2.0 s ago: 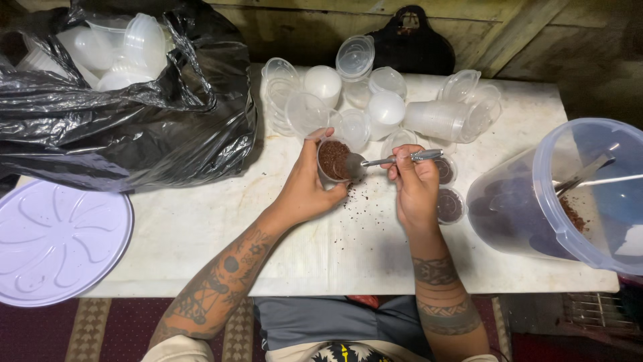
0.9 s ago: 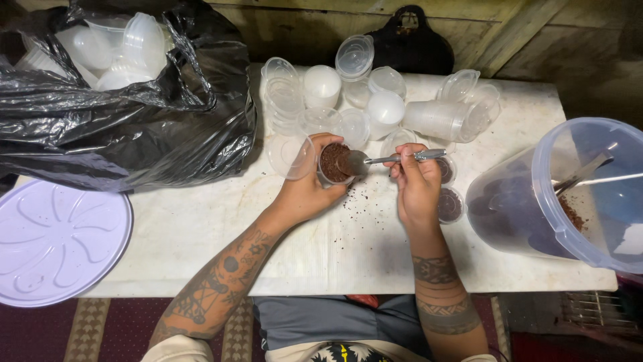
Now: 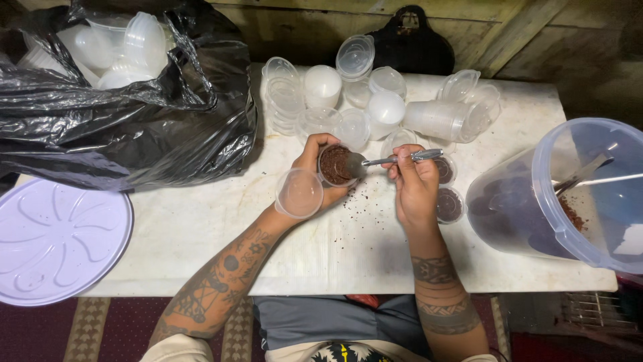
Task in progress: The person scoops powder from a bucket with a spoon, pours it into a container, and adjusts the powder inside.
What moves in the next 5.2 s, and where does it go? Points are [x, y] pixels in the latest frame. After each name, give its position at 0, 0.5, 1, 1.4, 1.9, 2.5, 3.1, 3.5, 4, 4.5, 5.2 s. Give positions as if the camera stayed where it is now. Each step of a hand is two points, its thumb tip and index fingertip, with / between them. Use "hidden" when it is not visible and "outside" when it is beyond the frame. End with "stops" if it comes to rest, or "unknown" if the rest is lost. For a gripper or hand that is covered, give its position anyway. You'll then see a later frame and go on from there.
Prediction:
left hand: [352, 183]/[340, 142] [353, 191]/[347, 149] [347, 192]/[350, 149] [359, 196]/[351, 148] [356, 196]/[352, 149] [346, 193]/[350, 145] [347, 194]/[353, 151] [352, 194]/[354, 151] [343, 192]/[347, 142] [346, 190]/[349, 148] [350, 189]/[348, 147]

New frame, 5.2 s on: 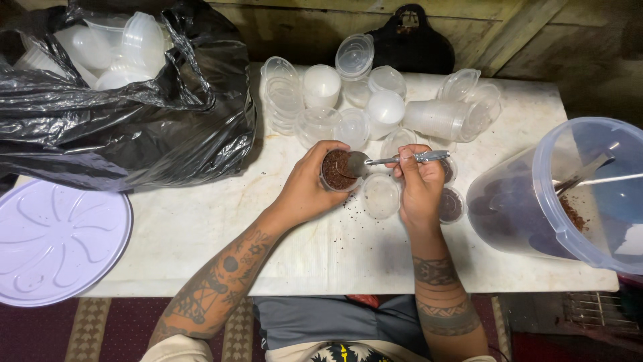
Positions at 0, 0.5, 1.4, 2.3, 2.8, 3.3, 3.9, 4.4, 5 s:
metal spoon: [394, 160] [395, 161] [394, 161] [393, 159] [393, 160] [396, 159] [400, 157] [409, 158] outside
left hand: [349, 189]/[348, 147] [339, 183]/[335, 135] [346, 181]/[332, 136] [341, 182]/[337, 134] [356, 186]/[337, 144] [356, 189]/[336, 144] [359, 190]/[337, 139] [359, 191]/[337, 138] [365, 193]/[343, 140]
right hand: [405, 149]/[402, 152] [408, 150]/[404, 152] [406, 150]/[401, 152] [405, 149]/[401, 151] [404, 150]/[401, 152] [409, 149]/[404, 151] [417, 149]/[411, 149] [436, 151]/[414, 154] outside

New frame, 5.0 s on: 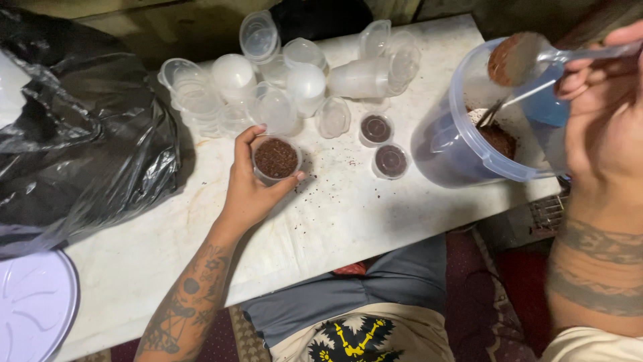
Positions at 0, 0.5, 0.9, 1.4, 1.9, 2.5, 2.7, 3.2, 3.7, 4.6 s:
metal spoon: [573, 54] [528, 93] [506, 111] [528, 99] [582, 75] [592, 65] [538, 89] [514, 111] [554, 79] [423, 76]
left hand: [302, 175]/[263, 129] [299, 176]/[262, 130] [299, 176]/[261, 129] [299, 176]/[263, 130] [299, 176]/[262, 129] [302, 177]/[263, 130] [300, 176]/[263, 129] [300, 176]/[262, 129] [303, 178]/[265, 131] [311, 185]/[275, 135]
right hand: outside/[611, 42] [527, 88]/[516, 103] [495, 124]/[483, 129] [530, 83]/[517, 99] [612, 36]/[586, 63] [638, 27]/[597, 51] [544, 75]/[532, 94] [502, 115]/[495, 126] [563, 56]/[546, 77] [438, 50]/[424, 66]

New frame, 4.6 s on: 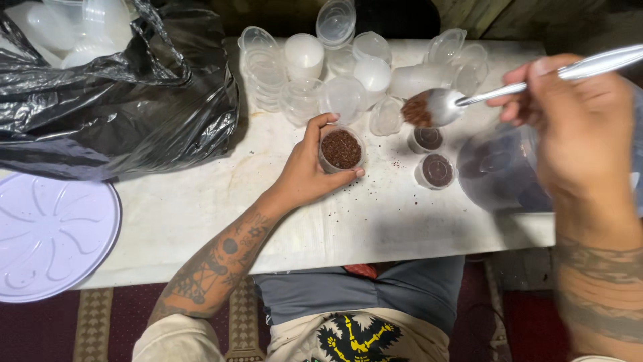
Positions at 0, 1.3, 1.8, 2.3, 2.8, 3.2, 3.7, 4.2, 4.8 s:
small clear cup with hinged lid and brown powder: [342, 151] [331, 143] stops
metal spoon: [507, 89] [367, 157] [382, 158] [392, 152] [383, 103] [373, 124] [378, 124] [376, 124] [382, 121]
left hand: [361, 175]/[336, 119] [349, 166]/[326, 111] [348, 165]/[326, 110] [348, 169]/[329, 112] [342, 159]/[318, 104] [346, 162]/[322, 105] [345, 164]/[325, 108] [348, 169]/[329, 114] [348, 165]/[331, 118]
right hand: [532, 65]/[511, 79] [383, 193]/[380, 177] [395, 184]/[390, 166] [418, 158]/[407, 155] [402, 85]/[390, 83] [387, 107]/[377, 105] [392, 109]/[382, 105] [388, 110]/[382, 106] [395, 107]/[386, 104]

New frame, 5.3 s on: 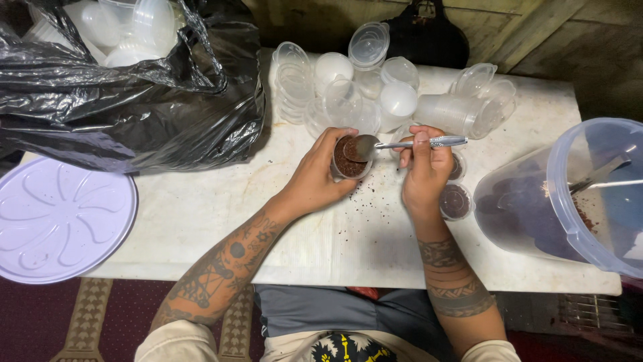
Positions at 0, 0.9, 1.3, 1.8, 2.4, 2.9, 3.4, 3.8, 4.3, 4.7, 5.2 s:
left hand: [356, 177]/[355, 132] [359, 177]/[356, 125] [365, 183]/[350, 137] [359, 176]/[357, 129] [360, 182]/[359, 139] [360, 180]/[353, 135] [363, 184]/[351, 139] [362, 182]/[355, 140] [350, 183]/[353, 128] [363, 188]/[351, 145] [352, 184]/[358, 135]
right hand: [423, 133]/[414, 130] [417, 134]/[408, 131] [410, 132]/[400, 130] [419, 135]/[408, 132] [406, 137]/[398, 137] [422, 132]/[410, 133] [427, 130]/[417, 129] [414, 132]/[405, 132] [423, 134]/[413, 132] [410, 134]/[402, 134] [423, 132]/[413, 130]

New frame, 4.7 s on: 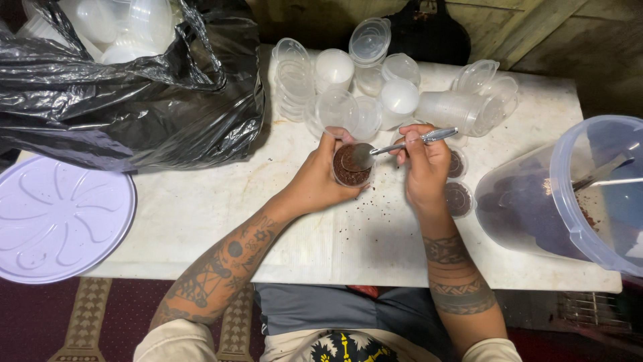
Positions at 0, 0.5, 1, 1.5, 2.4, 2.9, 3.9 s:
metal spoon: [400, 146] [407, 142] [403, 144] [402, 144] [405, 140] [406, 140] [412, 138]
left hand: [364, 187]/[351, 143] [353, 183]/[358, 133] [362, 183]/[352, 139] [361, 180]/[358, 134] [361, 181]/[348, 130] [363, 181]/[350, 136] [360, 178]/[348, 127]
right hand: [411, 132]/[403, 132] [425, 130]/[414, 128] [416, 132]/[408, 131] [413, 131]/[404, 130] [419, 128]/[410, 128] [420, 128]/[411, 129] [432, 126]/[419, 126]

